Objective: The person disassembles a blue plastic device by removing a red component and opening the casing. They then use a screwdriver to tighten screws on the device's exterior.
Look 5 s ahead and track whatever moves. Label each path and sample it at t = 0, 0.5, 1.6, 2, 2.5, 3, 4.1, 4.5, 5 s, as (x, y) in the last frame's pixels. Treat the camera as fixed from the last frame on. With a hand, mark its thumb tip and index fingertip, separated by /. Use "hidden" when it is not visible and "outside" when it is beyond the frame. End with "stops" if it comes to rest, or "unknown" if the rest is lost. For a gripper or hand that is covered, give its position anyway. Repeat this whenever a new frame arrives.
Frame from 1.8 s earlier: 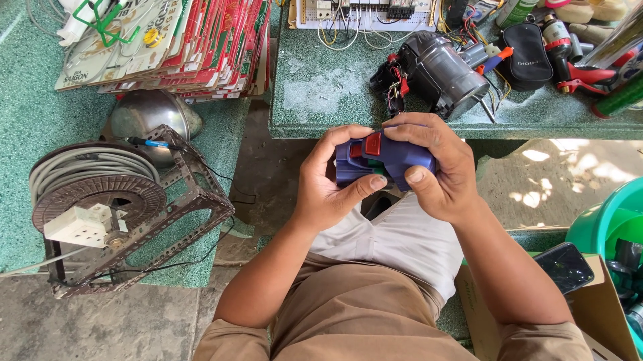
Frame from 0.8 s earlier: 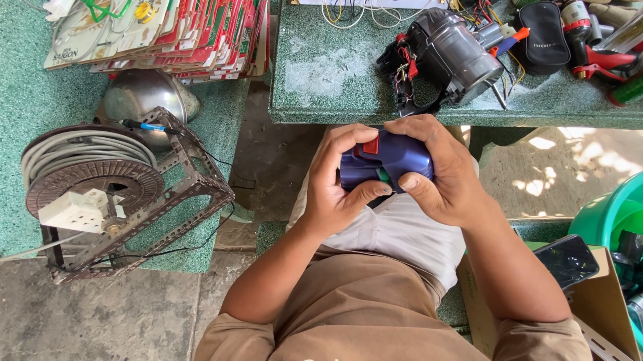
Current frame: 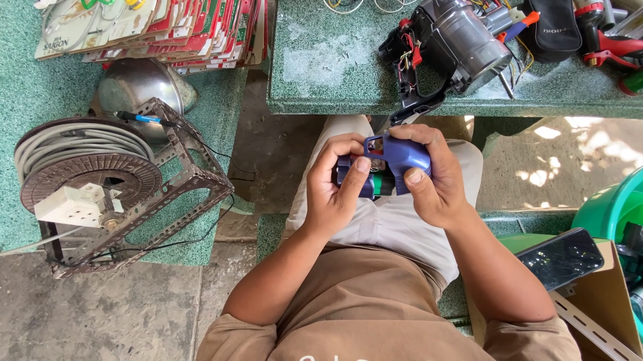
blue battery pack body with red latch: (358, 175) (360, 173) (372, 191) (376, 198) (376, 211) (372, 215) (375, 214) (366, 200) (343, 181)
blue plastic battery cover: (404, 160) (421, 180) (429, 168) (422, 156) (406, 145) (405, 157) (400, 157) (413, 164) (399, 189)
left hand: (366, 158)/(365, 149) (366, 171)/(363, 166) (358, 188)/(375, 154) (353, 180)/(378, 159) (364, 184)/(384, 181) (363, 180)/(391, 173) (367, 183)/(389, 182) (361, 184)/(378, 175) (344, 203)/(349, 164)
right hand: (412, 170)/(398, 131) (415, 169)/(401, 161) (397, 170)/(400, 163) (388, 174)/(397, 178) (374, 164)/(390, 172) (378, 176)/(384, 171) (381, 195)/(380, 181) (390, 183)/(384, 149) (401, 172)/(391, 160)

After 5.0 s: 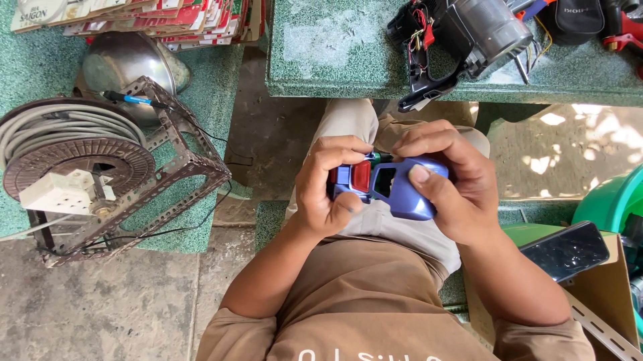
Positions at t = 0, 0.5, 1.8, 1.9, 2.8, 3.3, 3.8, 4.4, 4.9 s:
blue battery pack body with red latch: (352, 178) (354, 191) (359, 223) (362, 231) (371, 209) (363, 194) (366, 189) (370, 230) (360, 202)
blue plastic battery cover: (412, 188) (403, 189) (414, 230) (417, 236) (419, 208) (409, 188) (411, 186) (418, 227) (401, 199)
left hand: (354, 205)/(358, 159) (389, 212)/(377, 161) (395, 267)/(365, 200) (397, 273)/(363, 211) (406, 248)/(378, 182) (399, 224)/(371, 163) (399, 221)/(376, 162) (407, 260)/(389, 205) (387, 248)/(367, 172)
right hand: (415, 169)/(404, 155) (391, 172)/(389, 161) (401, 281)/(398, 185) (408, 284)/(398, 195) (422, 258)/(402, 178) (420, 226)/(395, 159) (421, 224)/(401, 156) (416, 270)/(407, 190) (402, 242)/(397, 165)

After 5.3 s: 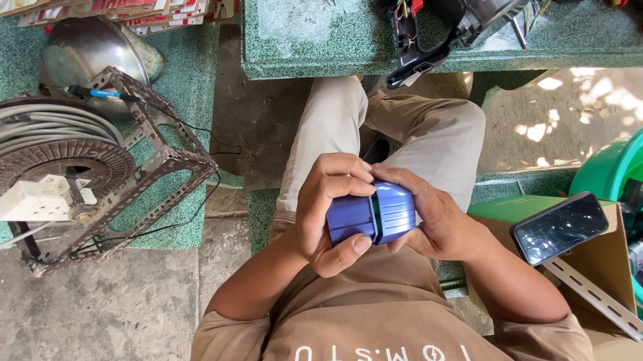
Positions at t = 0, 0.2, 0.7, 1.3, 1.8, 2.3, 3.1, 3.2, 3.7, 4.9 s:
blue battery pack body with red latch: (351, 218) (357, 206) (361, 205) (376, 209) (380, 178) (371, 204) (369, 175) (370, 168) (317, 101) (315, 4)
blue plastic battery cover: (395, 211) (404, 208) (409, 199) (413, 206) (408, 154) (384, 164) (370, 130) (370, 126) (355, 90) (347, 2)
left hand: (370, 240)/(372, 192) (386, 237)/(366, 168) (392, 248)/(369, 169) (399, 244)/(384, 175) (373, 208)/(376, 134) (400, 238)/(358, 132) (388, 217)/(336, 108) (394, 202)/(347, 87) (282, 90)/(327, 73) outside
right hand: (390, 248)/(383, 171) (395, 244)/(391, 172) (399, 244)/(411, 157) (387, 240)/(401, 166) (402, 189)/(412, 108) (405, 206)/(381, 125) (366, 225)/(390, 103) (369, 220)/(387, 106) (361, 129)/(367, 59) (314, 26)/outside

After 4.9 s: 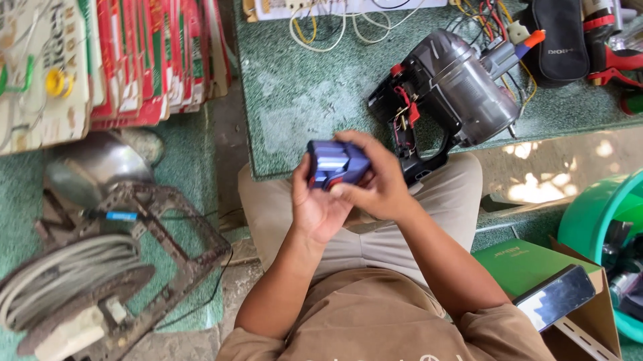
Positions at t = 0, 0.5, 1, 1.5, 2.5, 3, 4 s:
blue battery pack body with red latch: (327, 165) (265, 97) (262, 75) (268, 78) (280, 73) (296, 78) (263, 64)
blue plastic battery cover: (357, 162) (290, 92) (291, 78) (291, 71) hidden hidden hidden
small screw: hidden hidden hidden hidden (308, 70) (321, 82) hidden
left hand: (304, 149)/(341, 144) (245, 88)/(269, 73) (220, 85)/(275, 59) (302, 87)/(261, 62) (293, 86)/(285, 47) (306, 97)/(290, 50) (295, 84)/(243, 57)
right hand: (330, 193)/(339, 134) (366, 95)/(359, 78) (334, 92)/(332, 89) (326, 86)/(334, 92) (311, 73)/(308, 68) (324, 88)/(323, 81) (311, 126)/(314, 119)

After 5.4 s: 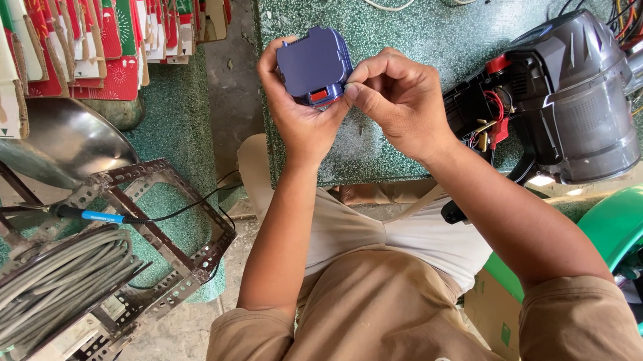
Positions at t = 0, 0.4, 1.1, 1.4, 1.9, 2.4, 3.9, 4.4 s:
blue battery pack body with red latch: (312, 65) (311, 59) (297, 55) (313, 84) (327, 120) (332, 116) (322, 149) (340, 155)
left hand: (356, 86)/(288, 44) (359, 87)/(277, 41) (312, 101)/(299, 40) (305, 126)/(329, 36) (309, 155)/(326, 78) (311, 151)/(327, 79) (285, 139)/(343, 116) (322, 154)/(377, 127)
right hand: (348, 87)/(352, 85) (386, 66)/(393, 49) (395, 92)/(398, 103) (391, 88)/(393, 86) (377, 129)/(379, 128) (391, 121)/(399, 99) (369, 139)/(372, 127) (377, 148)/(380, 133)

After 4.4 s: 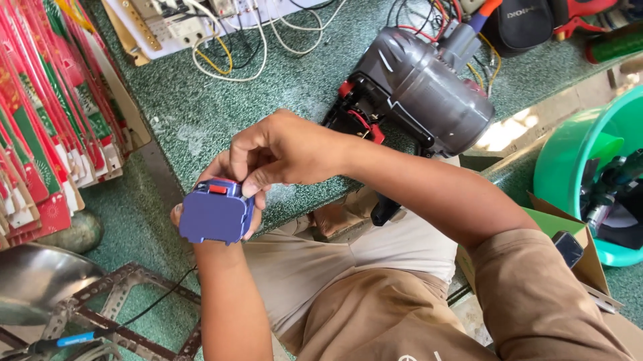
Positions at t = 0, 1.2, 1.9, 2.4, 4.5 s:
blue battery pack body with red latch: (215, 213) (204, 176) (195, 178) (196, 179) (155, 144)
blue plastic battery cover: hidden (230, 182) (212, 195) (212, 196) hidden
thin metal screwdriver shaft: hidden (514, 125) (493, 134) (563, 216) hidden
left hand: (192, 220)/(246, 178) (170, 194)/(213, 149) (170, 197)/(173, 148) (169, 199)/(175, 151) (152, 168)/(147, 128)
right hand: (242, 196)/(239, 184) (516, 169)/(513, 169) (507, 156)/(500, 175) (531, 239)/(525, 227) unknown

